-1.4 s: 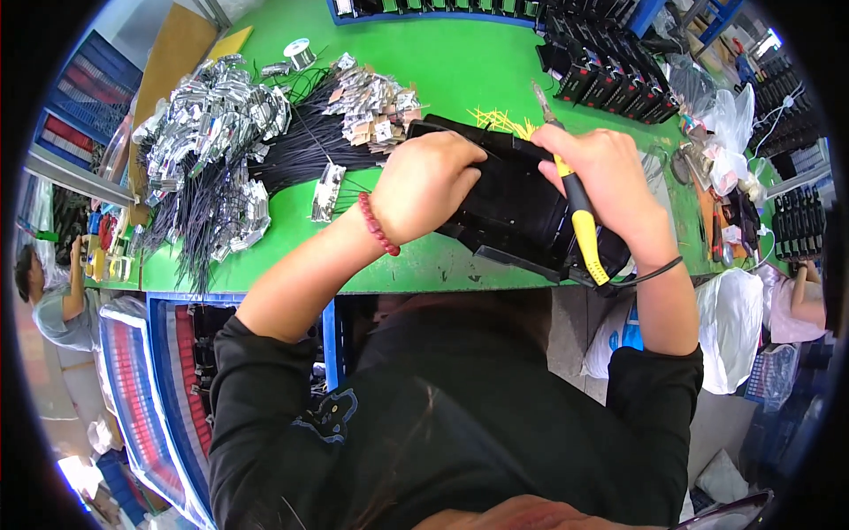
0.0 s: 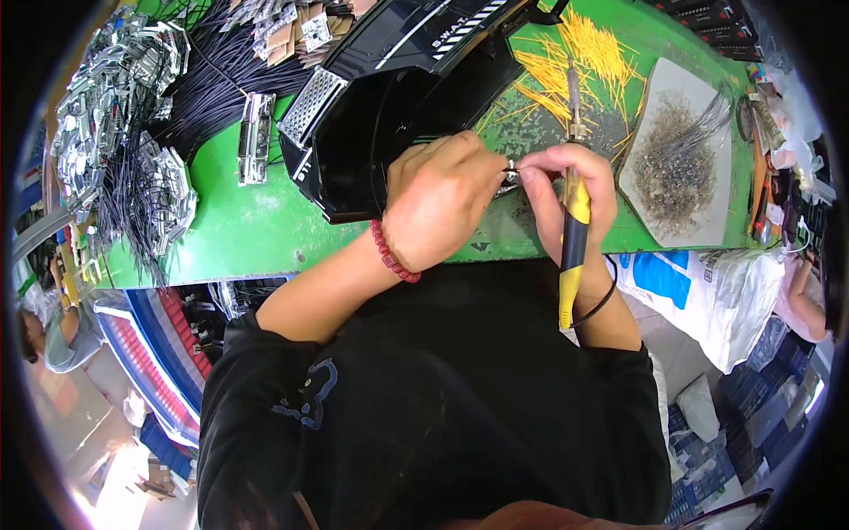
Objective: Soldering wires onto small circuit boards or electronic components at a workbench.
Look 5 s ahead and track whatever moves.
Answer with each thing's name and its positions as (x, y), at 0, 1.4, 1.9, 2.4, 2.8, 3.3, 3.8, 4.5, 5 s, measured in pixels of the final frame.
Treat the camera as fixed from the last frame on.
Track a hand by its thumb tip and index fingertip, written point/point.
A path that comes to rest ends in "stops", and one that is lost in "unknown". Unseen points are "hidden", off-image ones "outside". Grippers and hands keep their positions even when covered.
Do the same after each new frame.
yellow and black soldering iron: (576, 205) (568, 231) (576, 221) (576, 224) (577, 227) (585, 212) (568, 195) (545, 194) (545, 192)
right hand: (520, 168)/(543, 147) (525, 194)/(537, 182) (532, 189)/(550, 170) (531, 194)/(549, 178) (530, 192)/(548, 175) (528, 184)/(551, 155) (518, 174)/(532, 141) (513, 186)/(513, 150) (511, 185)/(514, 146)

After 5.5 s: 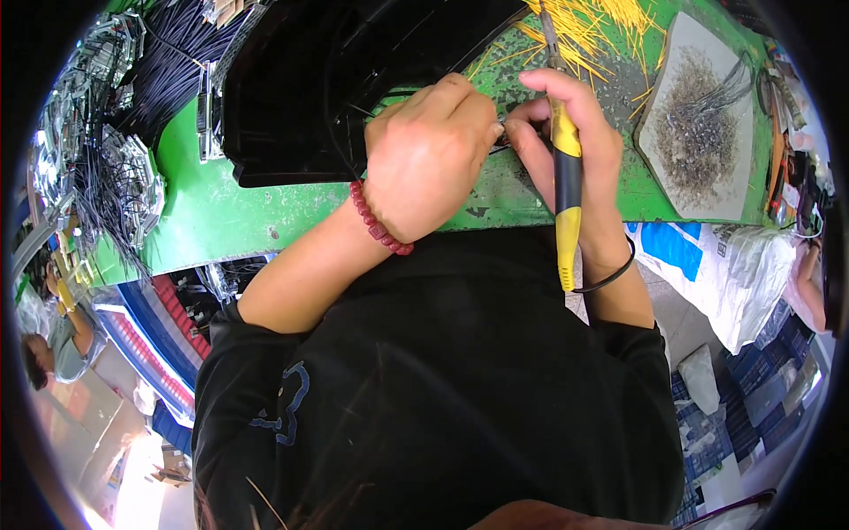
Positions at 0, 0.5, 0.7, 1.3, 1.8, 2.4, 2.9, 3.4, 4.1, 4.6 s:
yellow and black soldering iron: (566, 139) (572, 144) (555, 153) (554, 163) (718, 239) (722, 217) (722, 217) (620, 209) stops
left hand: (488, 125)/(483, 121) (485, 124)/(483, 121) (483, 127)/(481, 122) (465, 135)/(466, 132) (475, 127)/(464, 132) (481, 125)/(466, 130) (474, 129)/(461, 133) (480, 128)/(472, 128) stops
right hand: (515, 126)/(523, 83) (518, 133)/(525, 87) (514, 149)/(510, 105) (517, 145)/(523, 106) (725, 217)/(714, 179) (713, 180)/(717, 174) (715, 188)/(718, 182) (598, 192)/(604, 174) stops

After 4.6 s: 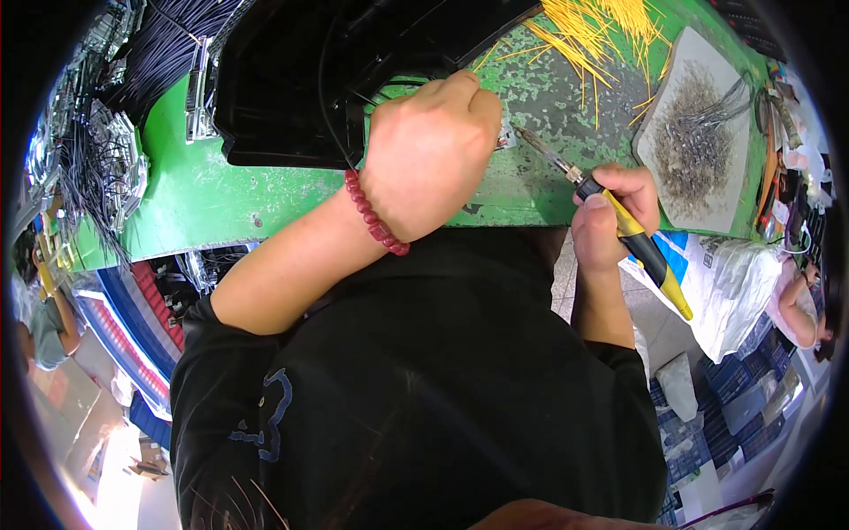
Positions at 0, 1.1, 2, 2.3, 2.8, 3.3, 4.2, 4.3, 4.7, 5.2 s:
yellow and black soldering iron: (612, 215) (612, 210) (614, 208) (612, 197) (560, 200) (568, 198) (631, 211) (623, 235) (600, 227) (604, 234)
right hand: (590, 195)/(598, 178) (586, 191)/(594, 173) (596, 191)/(604, 172) (585, 183)/(616, 150) (527, 169)/(524, 156) (532, 168)/(530, 151) (610, 207)/(616, 127) (609, 227)/(604, 150) (567, 203)/(583, 183) (574, 218)/(595, 191)

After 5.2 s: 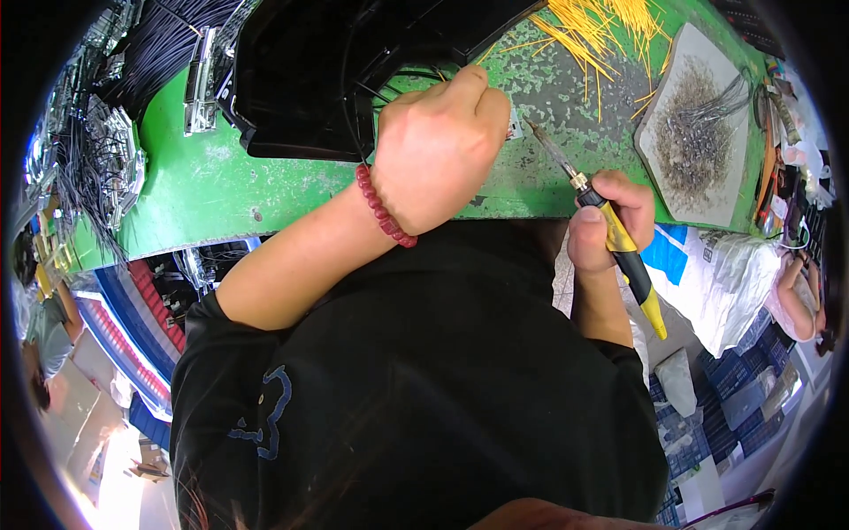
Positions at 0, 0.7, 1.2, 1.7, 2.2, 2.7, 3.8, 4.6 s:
yellow and black soldering iron: (608, 225) (602, 188) (588, 151) (571, 179) (568, 178) (570, 175) (619, 190) (593, 183)
small circuit board with wires: (515, 126) (513, 122) (520, 119) (522, 113) (518, 112) (516, 113) hidden (534, 114)
left hand: (490, 119)/(481, 120) (489, 117)/(484, 117) (491, 122)/(497, 116) (406, 169)/(462, 121) (395, 79)/(410, 47) (464, 117)/(482, 101) (524, 145)/(523, 139) (518, 149)/(518, 141)
right hand: (577, 209)/(598, 182) (561, 146)/(574, 127) (544, 115)/(561, 94) (534, 140)/(544, 131) (531, 141)/(541, 129) (532, 139)/(543, 128) (552, 166)/(600, 127) (542, 153)/(570, 121)

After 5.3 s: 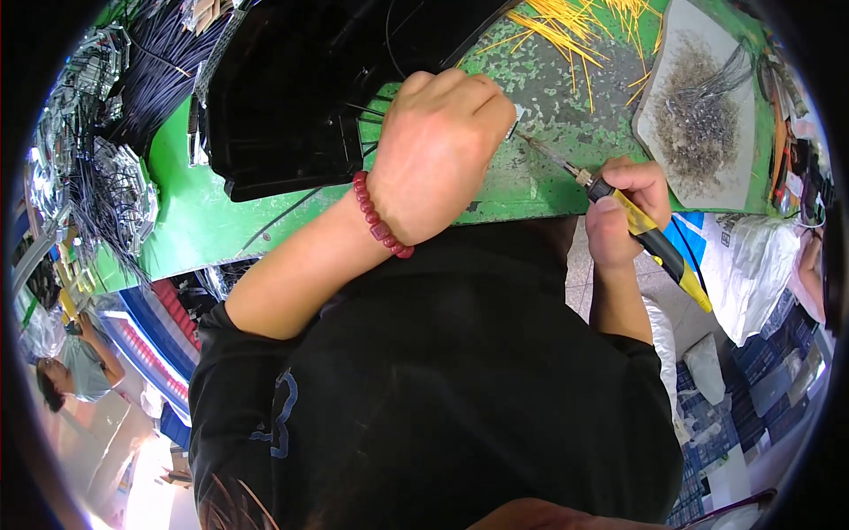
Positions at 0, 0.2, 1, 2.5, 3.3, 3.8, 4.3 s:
yellow and black soldering iron: (622, 215) (618, 213) (621, 213) (618, 181) (768, 180) (685, 180) (716, 130)
black plastic housing: (325, 77) (325, 77) (325, 77) (325, 77) (550, 10) (516, 5) (240, 31)
chrome light piece with black cable: (198, 126) (198, 126) (198, 126) (198, 126) hidden outside hidden
left hand: (490, 129)/(494, 126) (491, 129)/(495, 126) (491, 131)/(497, 126) (438, 161)/(459, 102) unknown
right hand: (600, 197)/(612, 178) (589, 202)/(604, 179) (598, 208)/(611, 181) (517, 144)/(561, 110) (742, 86)/(795, 116) (642, 128)/(654, 126) (703, 75)/(724, 61)

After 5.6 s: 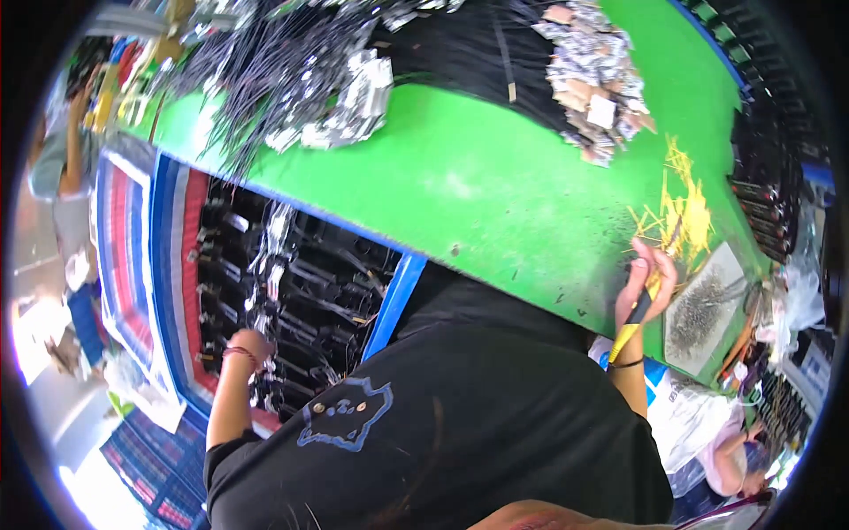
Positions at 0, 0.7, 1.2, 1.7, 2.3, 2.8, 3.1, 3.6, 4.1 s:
yellow and black soldering iron: (650, 291) (656, 286) (696, 320) (630, 296) (635, 239) (683, 306) (686, 311) (683, 310) (678, 311)
small circuit board with black cable: hidden (662, 81) (684, 297) (617, 275) (615, 223) (627, 234) (627, 234) (627, 234) (633, 225)
left hand: (286, 344)/(278, 346) (661, 152)/(667, 147) (593, 285)/(605, 277) (541, 141)/(555, 128) (564, 208)/(568, 203) (633, 217)/(635, 213) (627, 206)/(630, 201) (633, 216)/(633, 208) (600, 231)/(609, 228)
right hand: (641, 261)/(653, 253) (644, 264)/(659, 256) (674, 291)/(697, 288) (613, 272)/(631, 260) (612, 224)/(634, 204) (675, 283)/(682, 268) (677, 289)/(682, 274) (678, 287)/(681, 270) (683, 296)/(673, 261)

